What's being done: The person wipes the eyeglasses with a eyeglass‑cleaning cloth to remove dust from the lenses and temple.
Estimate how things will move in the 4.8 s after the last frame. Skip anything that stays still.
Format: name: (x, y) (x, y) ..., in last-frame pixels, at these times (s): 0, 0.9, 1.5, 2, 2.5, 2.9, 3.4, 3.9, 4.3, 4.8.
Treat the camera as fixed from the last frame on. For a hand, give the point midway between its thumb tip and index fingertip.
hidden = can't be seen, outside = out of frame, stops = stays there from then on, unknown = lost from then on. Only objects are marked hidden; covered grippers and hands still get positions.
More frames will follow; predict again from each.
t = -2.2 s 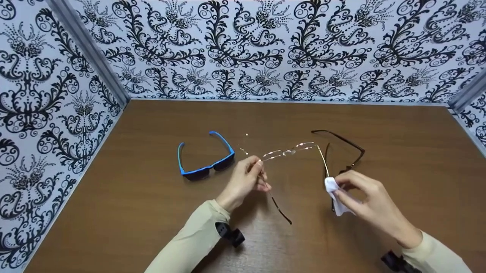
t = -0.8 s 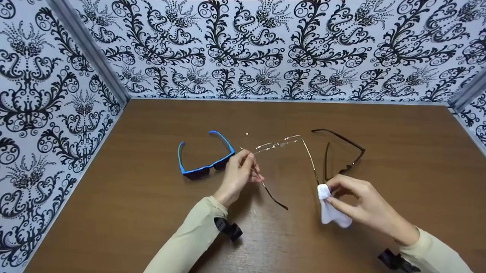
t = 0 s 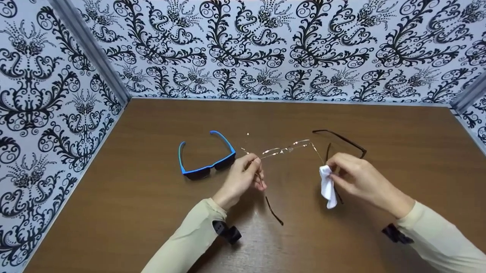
thin metal-frame clear eyeglasses: (286, 149) (293, 157) (290, 154) (296, 162) (293, 154) (292, 152) (293, 150) (301, 154) (305, 156) (303, 152)
white cleaning cloth: (327, 186) (326, 181) (331, 197) (325, 174) (330, 192) (326, 209) (297, 210) (289, 192) (283, 183) (290, 199)
left hand: (264, 168) (270, 175) (267, 174) (273, 178) (271, 173) (272, 171) (277, 172) (282, 174) stops
right hand: (329, 176) (329, 173) (329, 188) (328, 164) (337, 186) (325, 202) (297, 207) (290, 188) (286, 178) (289, 193)

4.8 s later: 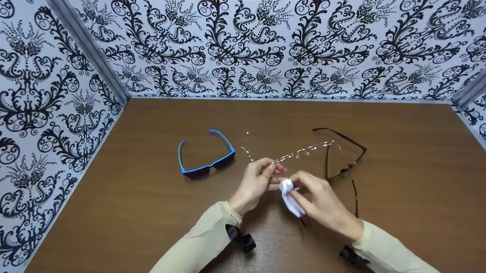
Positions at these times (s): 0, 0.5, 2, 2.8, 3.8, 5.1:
thin metal-frame clear eyeglasses: (302, 151) (301, 151) (306, 153) (299, 148) (301, 157) (280, 168)
white cleaning cloth: (290, 198) (302, 212) (288, 190) (315, 227) (331, 207) (337, 194)
left hand: (281, 171) (280, 169) (288, 170) (279, 164) (268, 154) (256, 170)
right hand: (288, 192) (303, 208) (288, 174) (313, 207) (340, 202) (345, 188)

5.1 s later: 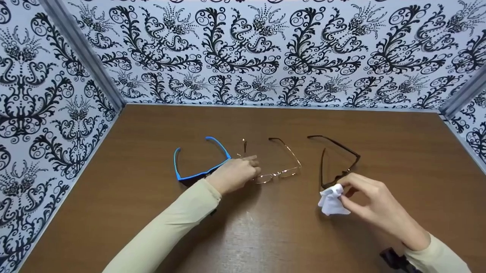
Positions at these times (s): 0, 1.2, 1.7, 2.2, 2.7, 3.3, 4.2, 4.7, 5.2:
thin metal-frame clear eyeglasses: (276, 175) (256, 177) stops
brown sunglasses with amber lenses: (345, 171) (342, 168) (340, 169) (345, 175) (355, 158) (351, 148) (338, 145) (340, 149) (342, 150)
white cleaning cloth: (332, 201) (360, 178) (366, 182) (368, 183) (378, 180) (339, 171) (337, 164) (326, 168) (340, 154)
left hand: (252, 177) (325, 191) (332, 193) (324, 188) (332, 176) (330, 175) (322, 175) stops
right hand: (340, 195) (372, 172) (380, 175) (381, 176) (384, 172) (342, 167) (338, 172) (329, 176) (341, 162)

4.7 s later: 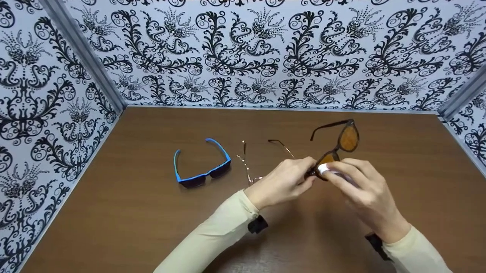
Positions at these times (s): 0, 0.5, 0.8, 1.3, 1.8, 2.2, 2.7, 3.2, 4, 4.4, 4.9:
brown sunglasses with amber lenses: (338, 149) (340, 151) (338, 152) (338, 150) (326, 156) (323, 159) (318, 160) (315, 161) (312, 159) (311, 157) (307, 155)
white cleaning cloth: (325, 168) (339, 155) (321, 172) (317, 164) (314, 158) (341, 180) (332, 171) (333, 174) (328, 178) (332, 183) (336, 187)
left hand: (318, 177) (317, 176) (315, 172) (313, 166) (307, 160) (297, 160) (295, 155) (292, 150) (291, 147) (289, 145) (285, 142)
right hand: (327, 177) (339, 163) (328, 178) (323, 172) (322, 167) (345, 166) (333, 162) (331, 163) (325, 171) (329, 169) (332, 171)

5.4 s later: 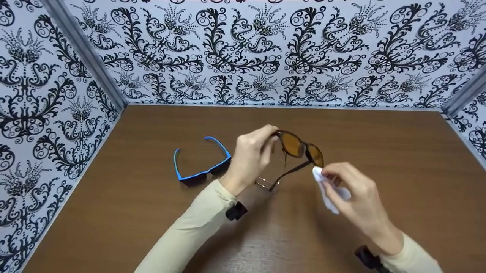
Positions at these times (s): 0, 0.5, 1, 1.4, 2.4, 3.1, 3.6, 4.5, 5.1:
brown sunglasses with amber lenses: (305, 147) (316, 148) (315, 142) (310, 144) (307, 157) (310, 157) (310, 158) (306, 159) (304, 157)
white cleaning cloth: (327, 191) (302, 178) (310, 168) (312, 158) (295, 161) (290, 159) (292, 165) (291, 179) (286, 172)
left hand: (281, 136) (288, 146) (294, 161) (287, 169) (290, 188) (289, 187) (290, 189) (290, 187) (288, 184)
right hand: (323, 181) (309, 170) (317, 156) (313, 156) (301, 167) (293, 165) (293, 167) (291, 177) (288, 176)

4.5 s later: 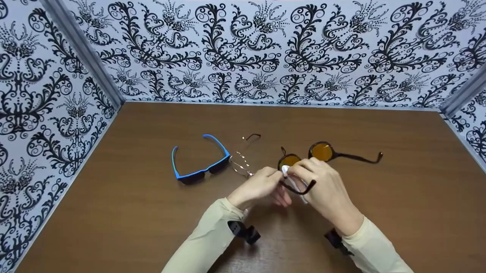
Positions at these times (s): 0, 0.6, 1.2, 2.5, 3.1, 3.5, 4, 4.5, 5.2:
brown sunglasses with amber lenses: (306, 158) (304, 156) (302, 148) (308, 142) (298, 143) (302, 147) (304, 149) stops
white cleaning cloth: (291, 177) (286, 171) (288, 159) (295, 146) (316, 160) (313, 152) (321, 153) (318, 160) (320, 161)
left hand: (290, 186) (288, 183) (286, 175) (295, 171) (283, 167) (286, 170) (288, 174) stops
right hand: (291, 175) (288, 175) (291, 164) (296, 153) (316, 155) (320, 144) (325, 145) (319, 147) (322, 149)

